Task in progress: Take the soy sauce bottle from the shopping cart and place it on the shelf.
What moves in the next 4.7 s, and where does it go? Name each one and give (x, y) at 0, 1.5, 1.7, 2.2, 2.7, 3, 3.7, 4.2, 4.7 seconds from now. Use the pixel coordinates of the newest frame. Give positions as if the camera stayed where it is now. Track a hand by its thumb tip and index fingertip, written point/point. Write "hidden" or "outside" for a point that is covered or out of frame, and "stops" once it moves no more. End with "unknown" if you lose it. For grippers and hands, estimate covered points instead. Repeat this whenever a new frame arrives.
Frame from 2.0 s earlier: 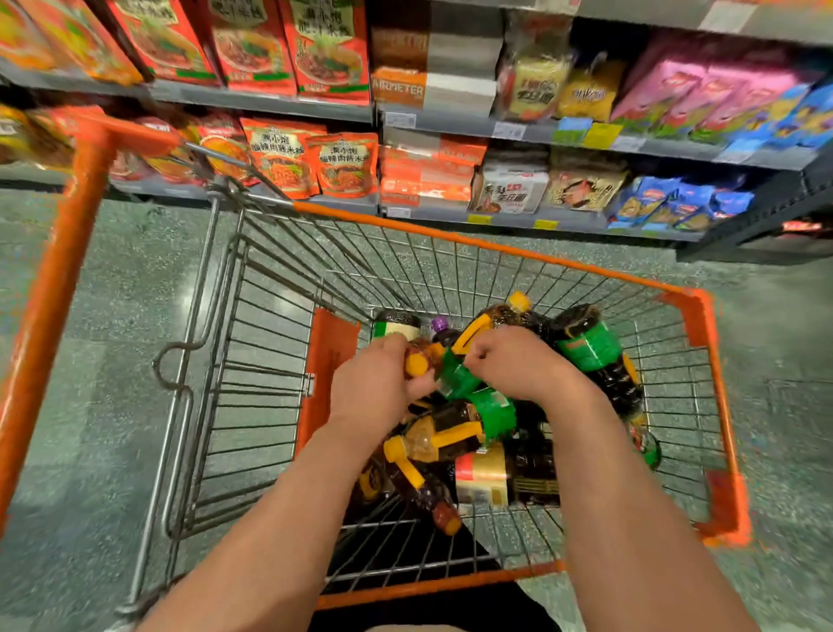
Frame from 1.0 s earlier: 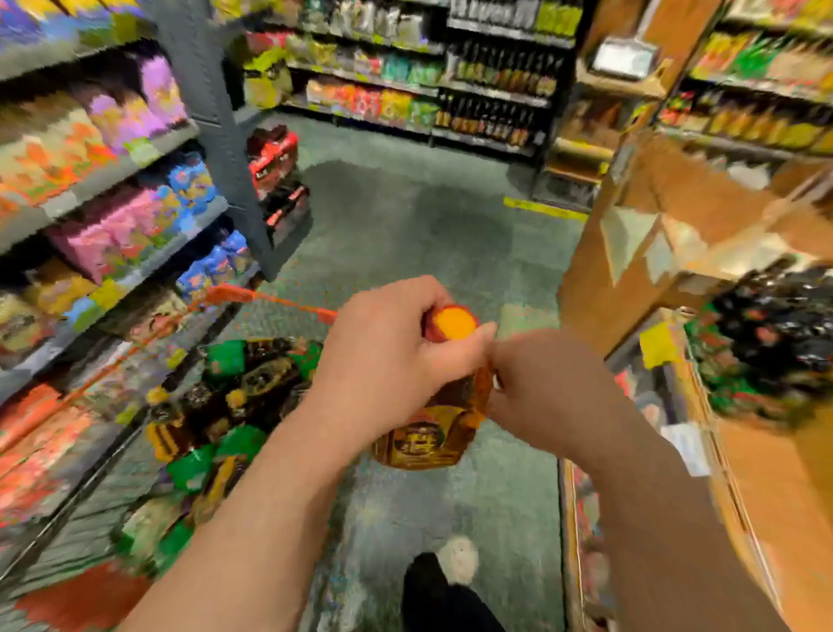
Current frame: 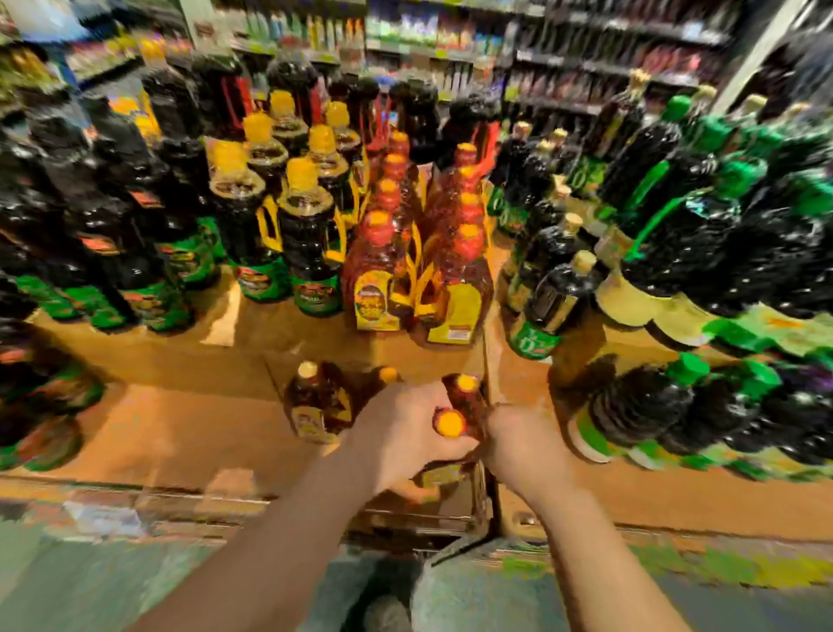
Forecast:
left hand: (477, 440)/(447, 420) outside outside unknown
right hand: (481, 435)/(481, 435) outside unknown

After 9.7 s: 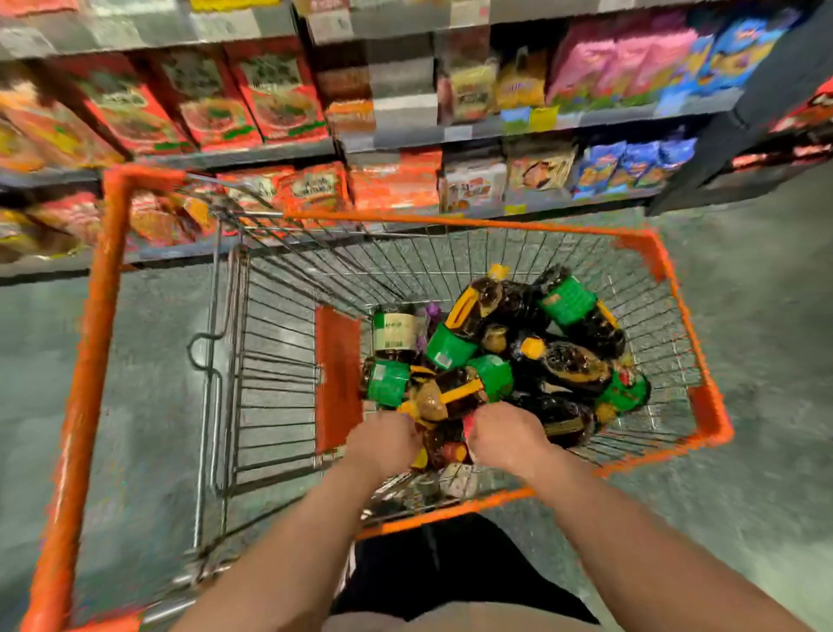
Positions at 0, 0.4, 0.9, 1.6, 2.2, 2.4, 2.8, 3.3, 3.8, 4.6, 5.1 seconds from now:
amber jug with yellow label: (440, 447) (434, 449) (422, 439) (581, 529) outside hidden outside outside outside hidden hidden
left hand: (414, 431)/(405, 441) (424, 450)/(413, 460) (406, 441)/(400, 442) (575, 591)/(623, 509) unknown
right hand: (473, 431)/(479, 439) (452, 448)/(457, 451) (407, 448)/(438, 449) (590, 550)/(611, 595) unknown

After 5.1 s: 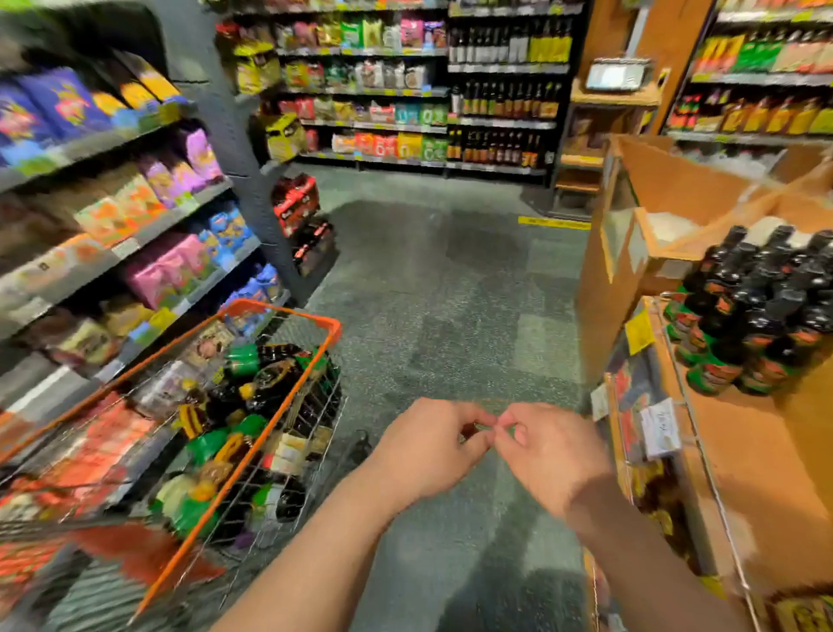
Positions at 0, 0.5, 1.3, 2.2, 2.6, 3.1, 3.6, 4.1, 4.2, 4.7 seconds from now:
soy sauce bottle with yellow cap and green label: (228, 456) (228, 456) (228, 456) (214, 439) (179, 366) (308, 282) (614, 329) (785, 358) (795, 357) (832, 358)
left hand: (484, 437)/(486, 424) (185, 541)/(201, 520) (179, 432)/(181, 441) (198, 441)/(179, 460) (159, 333)/(131, 351) (315, 232)/(275, 244) (688, 286)/(618, 267) outside/(807, 302) outside/(824, 310) outside
right hand: (479, 417)/(480, 418) (175, 537)/(197, 532) (196, 394)/(209, 400) (224, 421)/(218, 427) (189, 361)/(193, 360) (320, 268)/(333, 267) (659, 336)/(662, 336) outside outside outside

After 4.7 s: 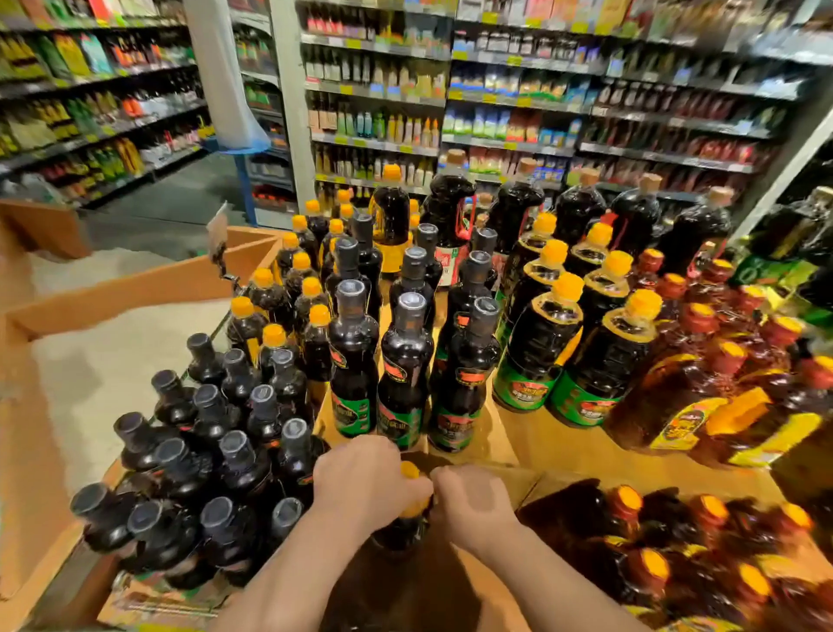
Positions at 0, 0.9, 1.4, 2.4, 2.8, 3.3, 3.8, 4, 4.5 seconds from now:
soy sauce bottle with yellow cap and green label: (404, 511) (416, 505) (411, 490) stops
left hand: (423, 475)/(386, 477) (448, 456)/(398, 474) (461, 583)/outside unknown
right hand: (439, 497)/(446, 503) (462, 479)/(466, 479) (489, 582)/(489, 581) unknown

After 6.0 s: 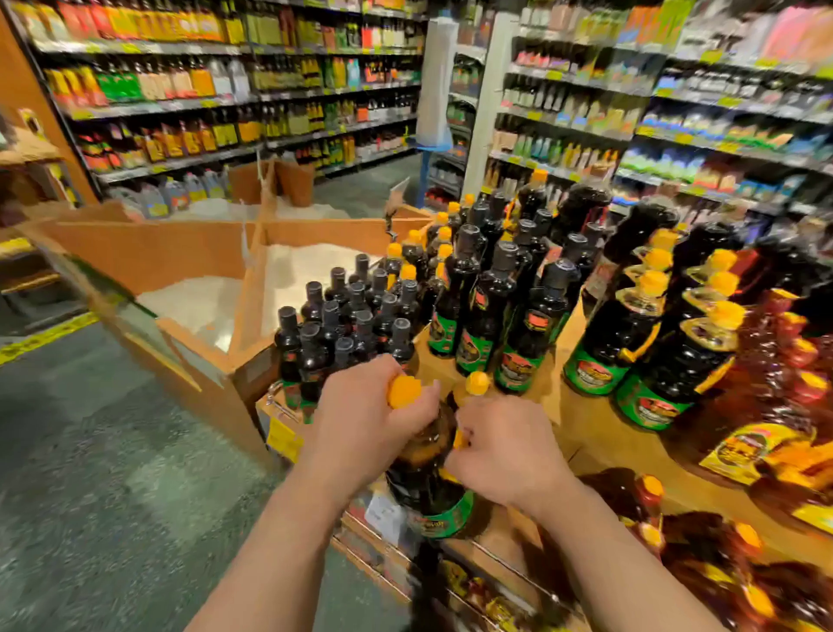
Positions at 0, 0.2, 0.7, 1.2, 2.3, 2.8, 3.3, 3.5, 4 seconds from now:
soy sauce bottle with yellow cap and green label: (429, 466) (492, 425) (521, 427) (547, 438) (573, 531) hidden hidden hidden hidden
left hand: (443, 384)/(396, 402) (517, 374)/(470, 379) (562, 412)/(532, 389) (565, 427)/(545, 411) outside unknown
right hand: (457, 448)/(484, 444) (520, 426)/(543, 419) (555, 437)/(562, 442) (568, 450)/(562, 451) outside unknown

